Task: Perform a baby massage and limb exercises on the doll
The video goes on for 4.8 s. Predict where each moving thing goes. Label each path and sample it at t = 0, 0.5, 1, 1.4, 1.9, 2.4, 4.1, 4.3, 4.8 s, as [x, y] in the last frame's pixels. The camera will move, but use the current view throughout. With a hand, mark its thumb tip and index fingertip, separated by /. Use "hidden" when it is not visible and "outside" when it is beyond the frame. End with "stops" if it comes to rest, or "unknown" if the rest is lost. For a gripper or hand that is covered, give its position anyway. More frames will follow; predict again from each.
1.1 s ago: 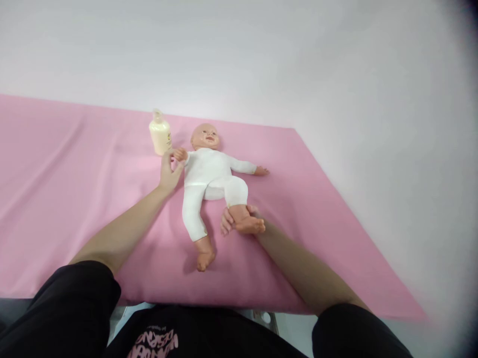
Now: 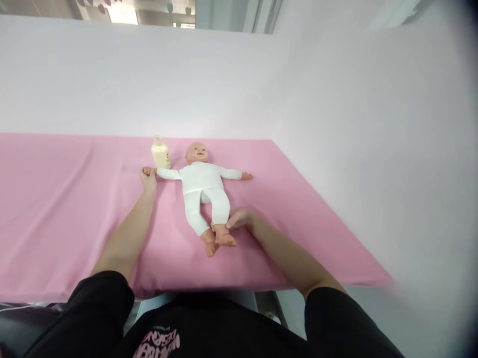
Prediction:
left hand: [152, 171]/[145, 166] [170, 183]/[161, 172] [189, 216]/[190, 201] [197, 226]/[204, 214] [192, 237]/[213, 231] [201, 236]/[210, 242] [168, 240]/[177, 249] [168, 228]/[175, 242] [183, 191]/[189, 206]
right hand: [228, 229]/[218, 229] [223, 227]/[225, 231] [239, 174]/[230, 175] [243, 168]/[237, 168] [246, 163]/[242, 162] [241, 161]/[247, 153] unknown

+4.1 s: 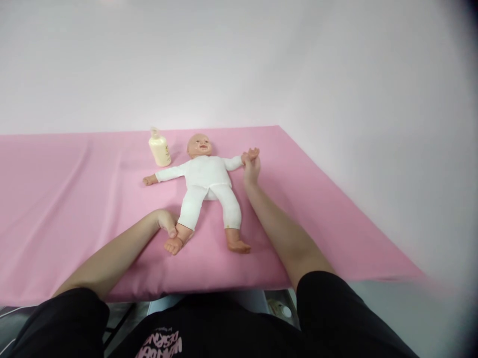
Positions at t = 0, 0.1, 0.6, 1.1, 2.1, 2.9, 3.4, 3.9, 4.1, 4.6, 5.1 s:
left hand: [171, 241]/[181, 249] [170, 229]/[179, 242] [185, 187]/[192, 203] [181, 219]/[192, 227] [176, 181]/[178, 202] [181, 201]/[182, 213] [178, 242]/[187, 237] [180, 186]/[183, 209] [186, 187]/[188, 209] [177, 227]/[185, 232] [178, 242]/[187, 241]

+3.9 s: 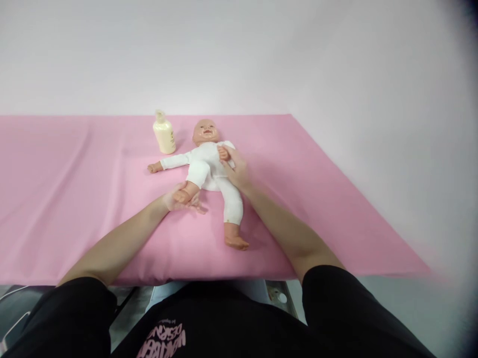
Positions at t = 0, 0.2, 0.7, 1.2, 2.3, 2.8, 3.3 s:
left hand: [185, 174]/[188, 197] [192, 175]/[193, 197] [182, 216]/[190, 220] [183, 231]/[192, 230] [191, 173]/[199, 190] [189, 213]/[196, 217] [179, 220]/[194, 223]
right hand: [222, 159]/[221, 145] [216, 166]/[210, 155] [236, 147]/[238, 132] [269, 149]/[268, 146] [215, 165]/[210, 154] [265, 139]/[268, 130] unknown

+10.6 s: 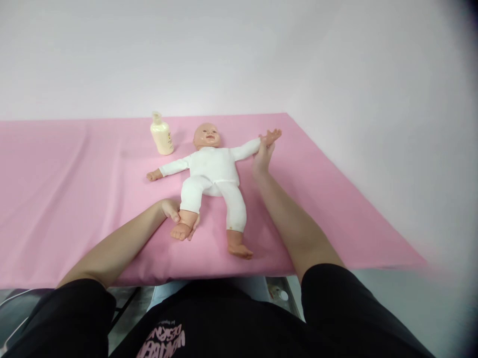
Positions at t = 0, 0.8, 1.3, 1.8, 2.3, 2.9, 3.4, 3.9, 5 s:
left hand: [183, 224]/[190, 226] [178, 187]/[183, 201] [187, 177]/[195, 194] [184, 226]/[195, 228] [182, 219]/[194, 226] [188, 178]/[196, 193] [183, 208]/[195, 220] [183, 232]/[195, 232] [183, 198]/[193, 213]
right hand: [265, 139]/[270, 130] [242, 144]/[251, 127] [212, 167]/[207, 154] [261, 139]/[267, 131] [257, 142]/[264, 133] [213, 163]/[208, 153] [243, 141]/[254, 126] unknown

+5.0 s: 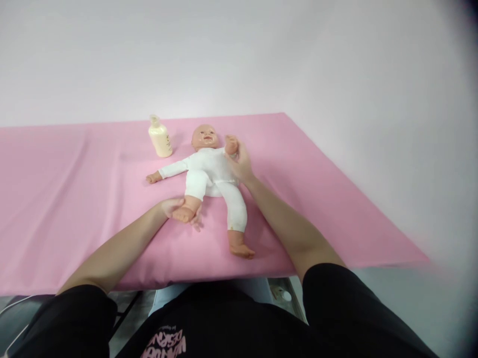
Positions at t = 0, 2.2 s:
left hand: [182, 200]/[193, 215] [172, 224]/[186, 222]

